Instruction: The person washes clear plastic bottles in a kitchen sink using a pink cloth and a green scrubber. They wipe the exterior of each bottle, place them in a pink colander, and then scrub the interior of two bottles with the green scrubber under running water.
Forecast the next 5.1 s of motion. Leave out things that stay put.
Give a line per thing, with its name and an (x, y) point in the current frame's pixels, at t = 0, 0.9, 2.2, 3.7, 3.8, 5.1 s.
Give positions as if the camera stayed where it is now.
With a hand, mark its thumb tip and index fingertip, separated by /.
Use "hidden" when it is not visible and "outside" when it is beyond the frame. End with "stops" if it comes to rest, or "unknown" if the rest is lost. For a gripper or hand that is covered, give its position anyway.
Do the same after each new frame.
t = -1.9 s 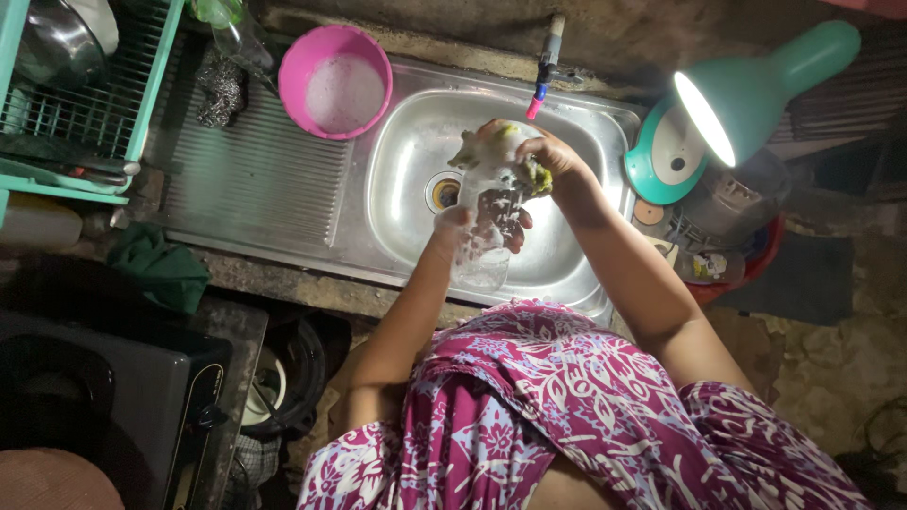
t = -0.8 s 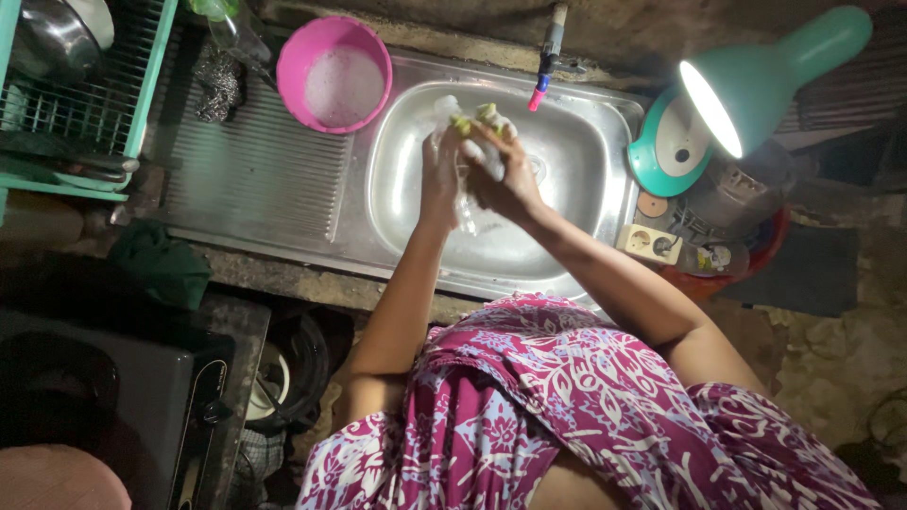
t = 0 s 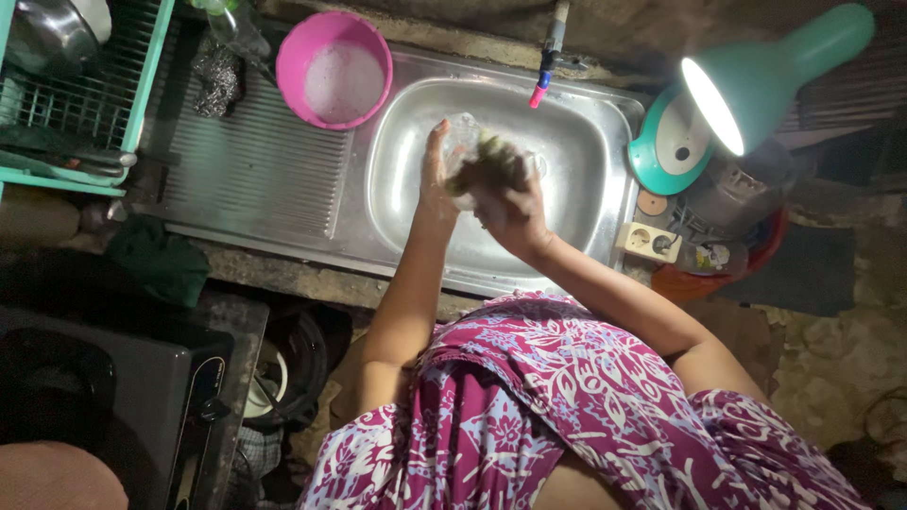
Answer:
yellow-green scrubber cloth: (489, 167) (510, 169) (498, 131) (509, 124) (510, 121) (463, 203)
clear ribbed plastic bottle: (465, 159) (459, 162) (487, 200) (481, 202) (488, 164) (468, 160)
left hand: (436, 120)/(459, 120) (419, 127)/(452, 127) (477, 167)/(507, 171) (495, 197)/(491, 162) (513, 199)/(472, 144) (448, 157)/(461, 143)
right hand: (479, 202)/(467, 179) (478, 189)/(465, 178) (495, 143)/(472, 113) (495, 123)/(497, 93) (494, 123)/(504, 93) (454, 235)/(433, 223)

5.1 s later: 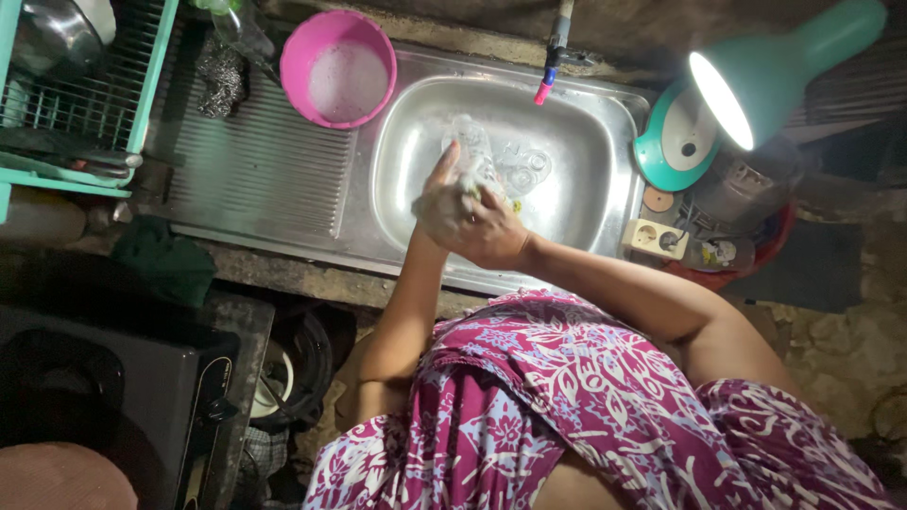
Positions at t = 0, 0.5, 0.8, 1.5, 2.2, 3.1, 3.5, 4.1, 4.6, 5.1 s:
yellow-green scrubber cloth: (465, 207) (499, 146) (500, 190) (531, 205) (538, 214) (496, 152) (473, 145) (475, 136) (496, 138) (494, 126)
clear ribbed plastic bottle: (469, 163) (477, 181) (467, 175) (455, 203) (457, 202) hidden hidden hidden (429, 189) (429, 189)
clear ribbed plastic bottle: (520, 166) (520, 166) (520, 166) (520, 166) (506, 169) (458, 152) (463, 159) (468, 165) (476, 224) (470, 216)
left hand: (448, 161)/(461, 145) (478, 184)/(481, 169) (485, 187)/(442, 160) (472, 218)/(434, 201) (469, 215)/(437, 194) (439, 146)/(444, 132) (451, 154)/(464, 131) (462, 153)/(441, 122) (467, 201)/(508, 178) (491, 198)/(496, 176)
right hand: (456, 240)/(435, 227) (502, 137)/(501, 106) (504, 165)/(483, 173) (520, 211)/(530, 193) (540, 225)/(538, 200) (517, 110)/(491, 113) (464, 171)/(451, 147) (453, 157)/(476, 104) (526, 127)/(469, 105) (462, 138)/(452, 121)

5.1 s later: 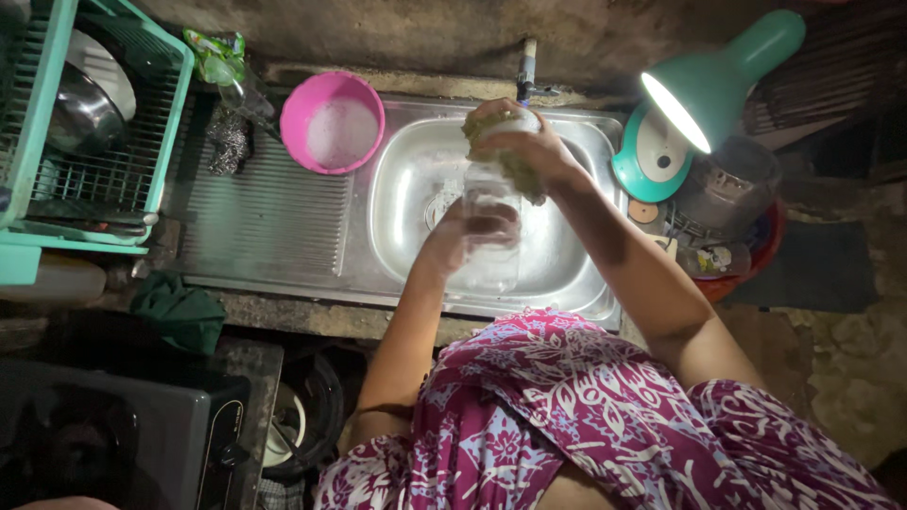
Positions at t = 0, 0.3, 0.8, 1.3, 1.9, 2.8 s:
yellow-green scrubber cloth: (505, 149) (507, 148) (507, 152) (503, 165) (464, 178) (503, 130)
clear ribbed plastic bottle: (490, 227) (490, 220) (491, 233) (484, 204) (453, 170) (491, 189)
left hand: (507, 216)/(510, 196) (511, 219)/(498, 182) (495, 216)/(502, 181) (472, 176)/(472, 166) (436, 173)/(445, 157) (507, 223)/(489, 168)
right hand: (475, 163)/(465, 147) (485, 143)/(486, 123) (490, 148)/(485, 121) (491, 167)/(474, 122) (461, 211)/(444, 168) (486, 142)/(498, 107)

